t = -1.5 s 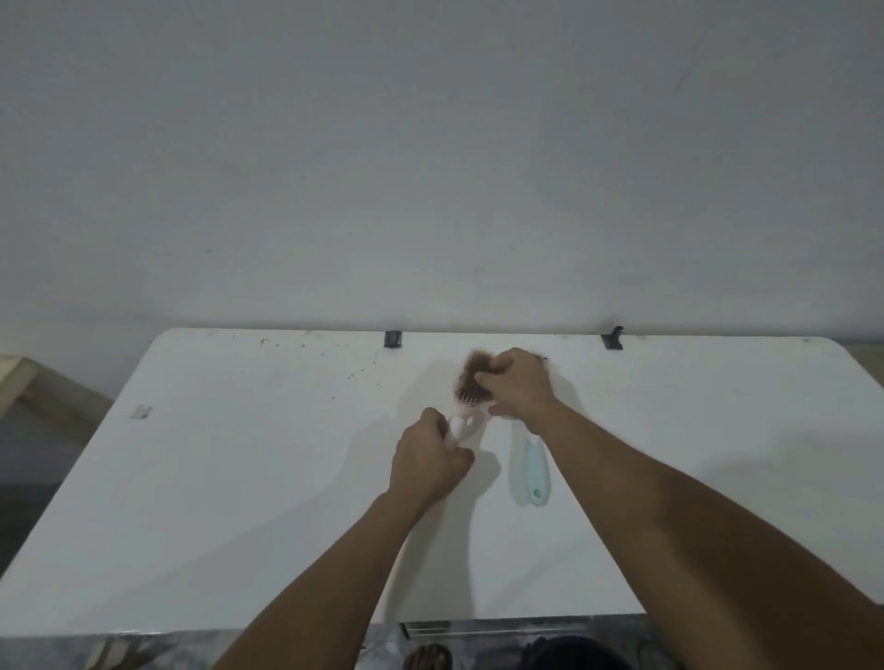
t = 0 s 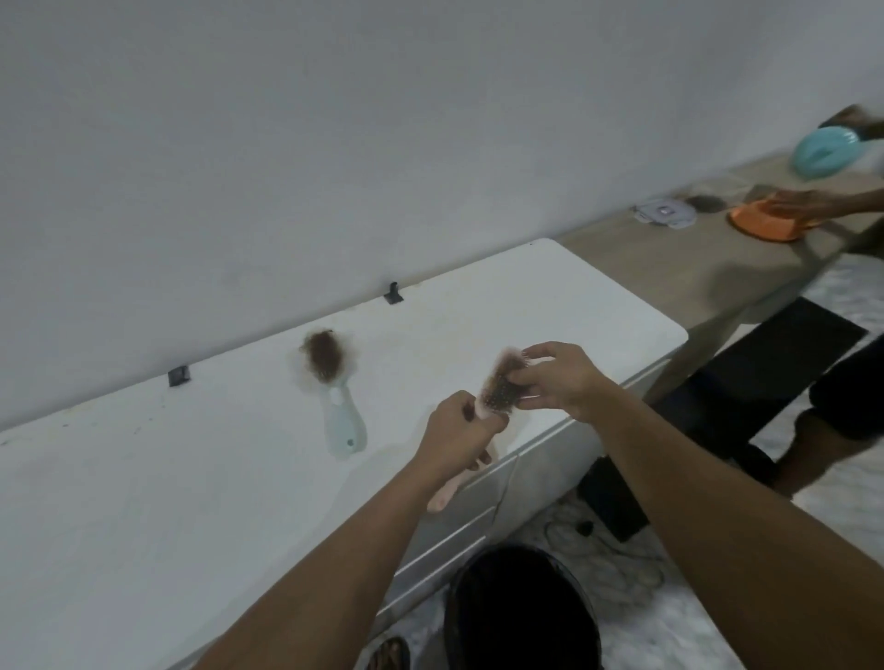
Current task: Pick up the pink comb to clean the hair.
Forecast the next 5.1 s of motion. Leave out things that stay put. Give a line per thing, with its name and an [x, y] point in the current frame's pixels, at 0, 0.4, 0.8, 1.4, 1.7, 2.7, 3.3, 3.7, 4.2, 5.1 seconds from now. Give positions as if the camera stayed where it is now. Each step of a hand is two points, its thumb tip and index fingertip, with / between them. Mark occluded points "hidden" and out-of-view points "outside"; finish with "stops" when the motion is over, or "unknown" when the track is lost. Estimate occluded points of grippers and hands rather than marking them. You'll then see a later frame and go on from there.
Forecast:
pink hairbrush: [478, 426] [555, 470] [562, 550] [511, 669] outside outside outside outside outside outside
clump of brown hair: [506, 381] [585, 427] [596, 525] [541, 646] [526, 669] outside outside outside outside outside
left hand: [504, 418]/[488, 420] [584, 448]/[572, 461] [585, 538]/[571, 552] [526, 650]/[523, 661] [517, 669]/outside outside outside outside outside outside
right hand: [511, 381]/[519, 361] [594, 416]/[600, 407] [606, 520]/[614, 512] [544, 657]/[555, 636] outside/[545, 661] outside outside outside outside outside

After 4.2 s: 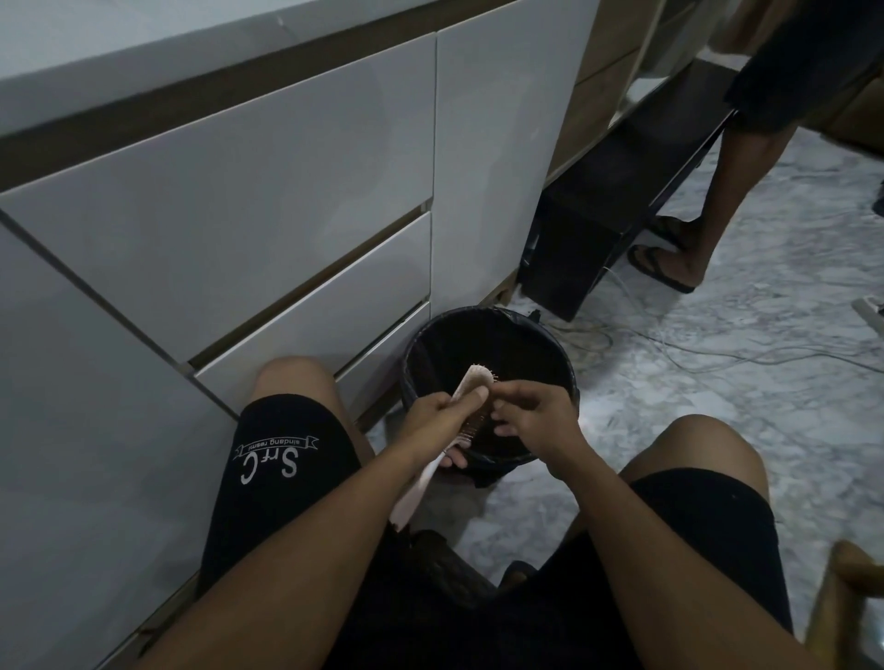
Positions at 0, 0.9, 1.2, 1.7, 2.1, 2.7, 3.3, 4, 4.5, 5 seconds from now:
clump of brown hair: [482, 410] [494, 397] [484, 404] [496, 401] [486, 406] [475, 403] [488, 408] [492, 411] [504, 409] [499, 416]
left hand: [485, 389]/[474, 417] [478, 405]/[469, 422] [477, 403]/[471, 420] [473, 414]/[471, 425] [467, 421]/[475, 430] [458, 415]/[477, 426] [470, 422]/[485, 420] [477, 412]/[483, 413] [468, 413]/[474, 413] [469, 413]/[471, 409]
right hand: [498, 404]/[487, 388] [522, 383]/[517, 374] [500, 392]/[504, 367] [521, 388]/[514, 376] [499, 402]/[494, 393] [487, 418]/[481, 396] [490, 406]/[489, 382] [493, 410]/[488, 386] [515, 394]/[508, 388] [500, 407]/[492, 400]

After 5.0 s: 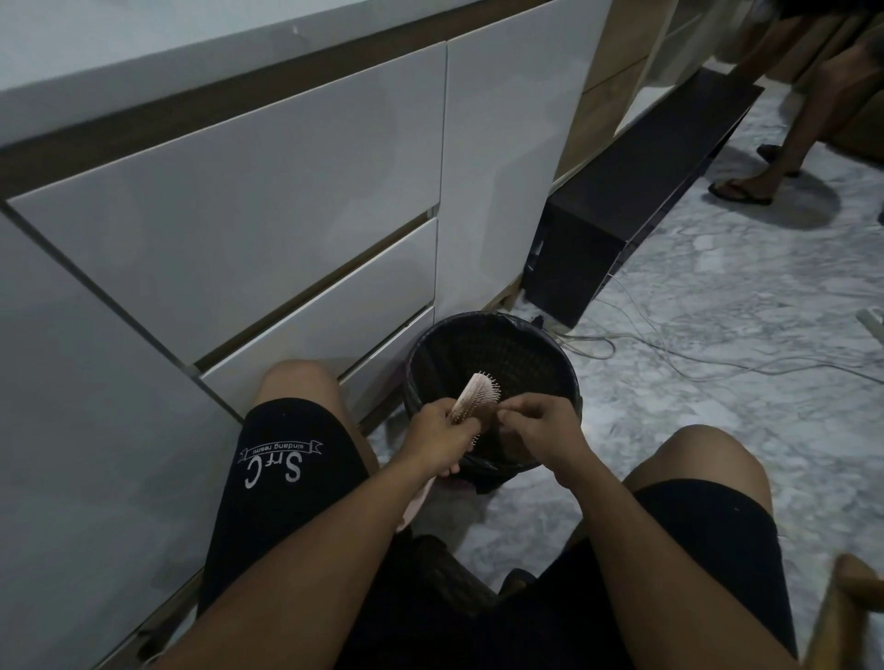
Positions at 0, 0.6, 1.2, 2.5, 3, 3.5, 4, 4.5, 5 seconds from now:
pink hairbrush: [450, 437] [445, 437] [449, 439] [458, 439] [462, 436] [464, 434] [465, 435] [467, 432] [453, 419]
left hand: [473, 419]/[474, 415] [469, 410]/[465, 409] [464, 414]/[470, 413] [463, 411]/[484, 421] [466, 408]/[477, 420] [466, 410]/[476, 423] [468, 417]/[483, 422] [473, 417]/[487, 423] [459, 403]/[469, 406]
right hand: [504, 413]/[496, 407] [487, 426]/[486, 391] [499, 424]/[495, 391] [495, 404]/[499, 385] [520, 394]/[514, 384] [504, 401]/[496, 395] [487, 416]/[483, 399] [493, 407]/[495, 382] [515, 377]/[510, 370]

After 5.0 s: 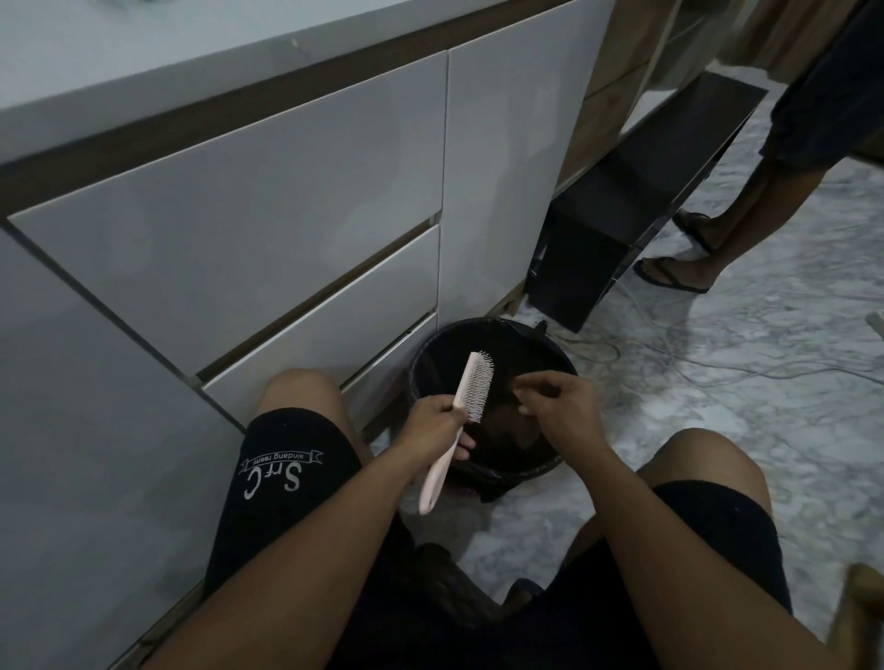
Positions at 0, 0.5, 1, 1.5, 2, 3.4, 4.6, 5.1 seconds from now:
pink hairbrush: [456, 428] [440, 411] [446, 413] [445, 412] [457, 417] [469, 425] stops
clump of brown hair: [518, 420] [531, 387] [508, 404] hidden hidden hidden hidden hidden
left hand: [462, 413]/[472, 415] [451, 402]/[454, 401] [451, 408]/[457, 397] [453, 407]/[459, 396] [467, 429]/[478, 400] [469, 450]/[489, 406] [479, 425]/[485, 421] [476, 415]/[484, 416]
right hand: [519, 386]/[514, 379] [547, 353]/[544, 345] [517, 372]/[510, 364] [511, 400]/[513, 375] [474, 396]/[483, 383] [523, 372]/[515, 381] [523, 372]/[520, 368] [508, 377]/[518, 377]

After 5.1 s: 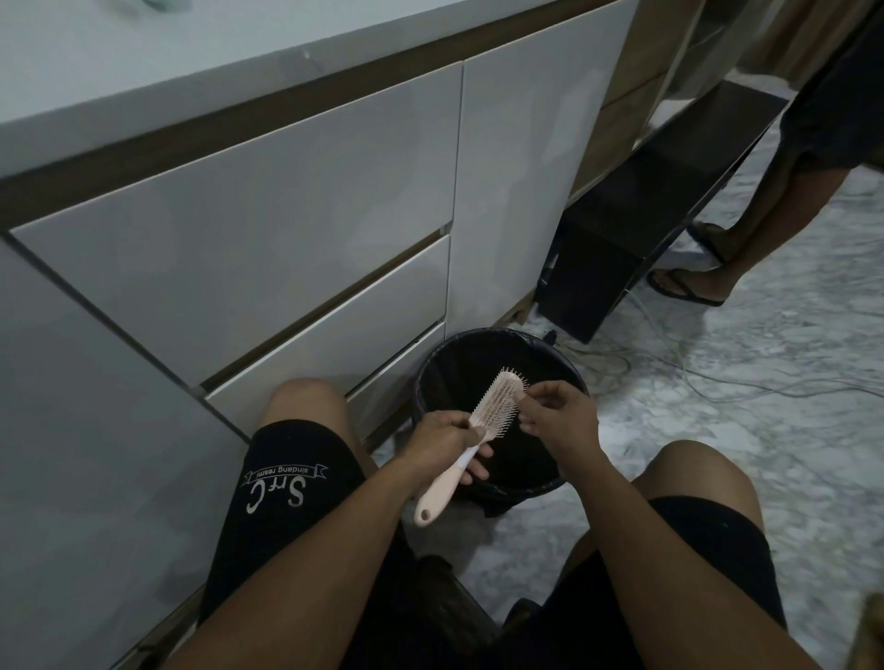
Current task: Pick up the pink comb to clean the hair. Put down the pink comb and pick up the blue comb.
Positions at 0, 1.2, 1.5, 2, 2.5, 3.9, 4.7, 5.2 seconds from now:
pink hairbrush: [474, 442] [478, 396] [469, 336] [378, 84] outside outside outside outside
left hand: [483, 431]/[491, 432] [488, 410]/[478, 385] [459, 362]/[458, 350] [365, 97]/[361, 33] outside outside outside [147, 11]/outside
right hand: [516, 393]/[526, 393] [520, 333]/[524, 322] [537, 279]/[531, 270] outside outside outside outside outside

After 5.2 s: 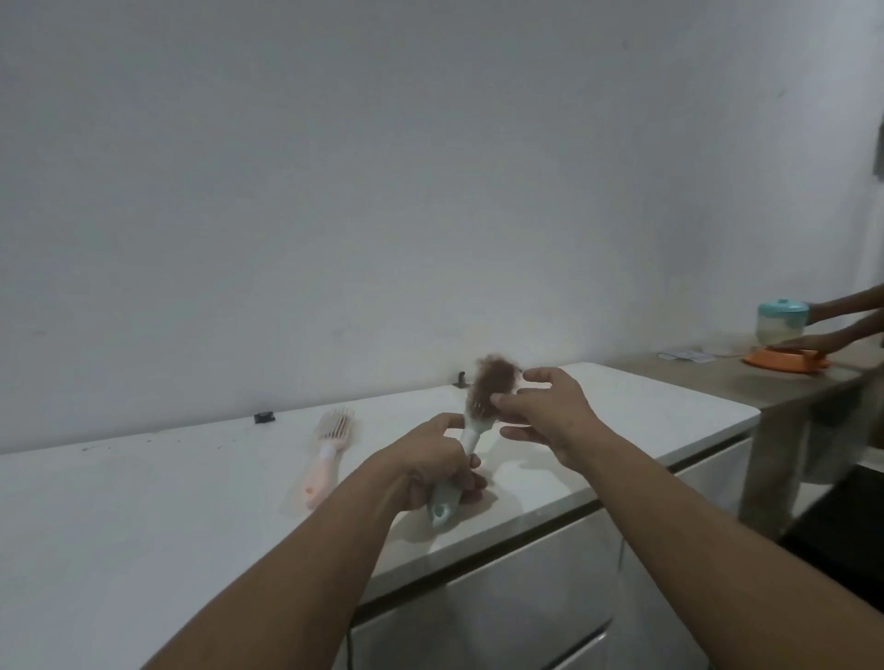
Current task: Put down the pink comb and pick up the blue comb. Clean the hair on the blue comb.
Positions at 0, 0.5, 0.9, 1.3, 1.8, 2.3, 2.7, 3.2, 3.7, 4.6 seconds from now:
light blue hairbrush: [468, 442] [590, 536] outside outside outside outside outside outside outside outside
left hand: [461, 488]/[476, 430] [630, 483]/[624, 512] outside outside outside outside outside outside outside outside
right hand: [494, 402]/[518, 378] [640, 477]/[640, 465] outside outside outside outside outside outside outside outside

